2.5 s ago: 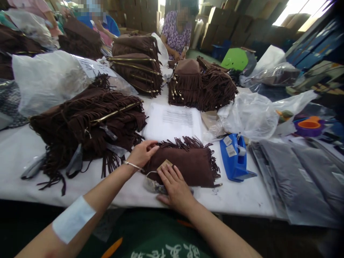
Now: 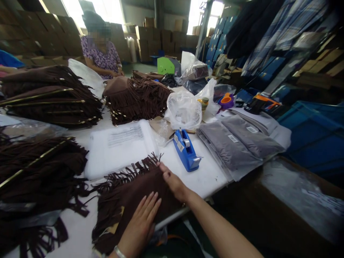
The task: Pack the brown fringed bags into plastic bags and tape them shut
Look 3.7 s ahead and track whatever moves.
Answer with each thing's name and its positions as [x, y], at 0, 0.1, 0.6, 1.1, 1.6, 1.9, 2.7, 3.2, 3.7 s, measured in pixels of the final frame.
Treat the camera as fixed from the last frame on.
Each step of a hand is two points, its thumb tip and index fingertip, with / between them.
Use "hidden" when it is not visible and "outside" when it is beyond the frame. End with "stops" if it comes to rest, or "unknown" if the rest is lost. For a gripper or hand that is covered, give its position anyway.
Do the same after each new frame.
brown fringed bag: [134, 201] [130, 200] [124, 201] [118, 195] [110, 188] [105, 195] [122, 189] [112, 183] [112, 183]
large clear plastic bag: hidden hidden hidden hidden hidden hidden [121, 146] [119, 143] [114, 149]
left hand: [151, 218]/[163, 201] [156, 227]/[164, 210] [79, 205]/[91, 206] [112, 170]/[121, 178] [116, 197]/[126, 183] [118, 237]/[130, 217] [120, 164]/[121, 167] [120, 157]/[119, 160] [117, 149]/[117, 153]
right hand: [161, 176]/[157, 165] [151, 195]/[147, 178] [167, 160]/[165, 171] [146, 161]/[144, 171] [134, 180]/[128, 179] [140, 187]/[129, 201] [130, 208]/[125, 198] [127, 168]/[125, 166] [124, 150]/[124, 160]

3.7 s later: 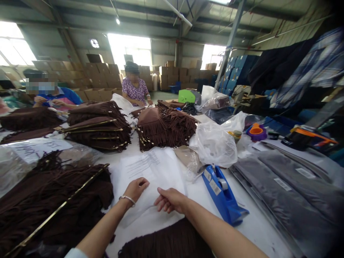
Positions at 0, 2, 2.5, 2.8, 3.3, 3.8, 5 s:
brown fringed bag: [164, 244] [164, 244] outside outside outside outside outside
large clear plastic bag: [148, 183] [158, 203] outside [169, 256] [164, 235] outside [188, 203]
left hand: [150, 183]/[149, 187] [116, 246]/[127, 242] outside unknown

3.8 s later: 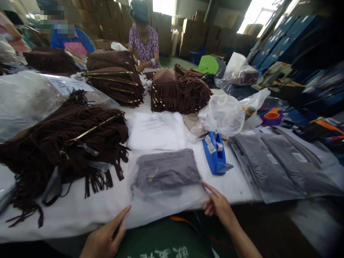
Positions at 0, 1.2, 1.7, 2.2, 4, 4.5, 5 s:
large clear plastic bag: [167, 179] [187, 145] [187, 145] [187, 145] [187, 145] [167, 176] [170, 179]
small clear plastic bag: hidden [228, 114] [241, 112] [187, 182] [195, 166] [200, 200] [185, 184]
right hand: [210, 194]/[206, 184] [221, 115]/[221, 115] [239, 111]/[236, 113] [186, 169]/[182, 168] [188, 163]/[184, 164] [180, 190]/[179, 194] unknown

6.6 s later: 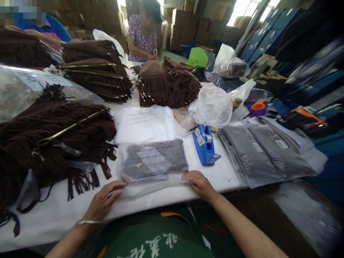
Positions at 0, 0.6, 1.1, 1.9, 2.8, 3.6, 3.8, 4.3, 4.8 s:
large clear plastic bag: [154, 168] [152, 166] [149, 170] [149, 167] [147, 170] [143, 170] [143, 170] [135, 171] [135, 171]
piece of clear tape: hidden hidden hidden [217, 155] [199, 168] [168, 176] [169, 172] [157, 174] [145, 187]
right hand: [192, 183]/[183, 177] [189, 185]/[183, 183] [182, 175]/[181, 178] [222, 157]/[217, 157] [200, 170]/[205, 152] [167, 181]/[172, 178] [167, 176]/[172, 171] [165, 172]/[162, 163] [153, 183]/[151, 172]

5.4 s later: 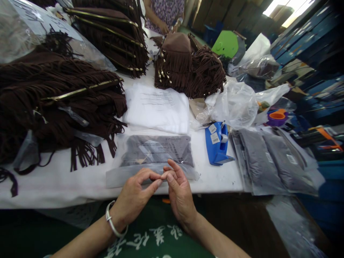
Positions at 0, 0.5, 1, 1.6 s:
piece of clear tape: [163, 177] [158, 181] [159, 184] [154, 181]
left hand: [161, 181]/[163, 181] [157, 183]/[156, 189] [143, 172]/[141, 176] [146, 186]/[152, 187]
right hand: [170, 175]/[170, 162] [164, 179]/[164, 170] [162, 180]/[161, 176] [161, 178]/[158, 166]

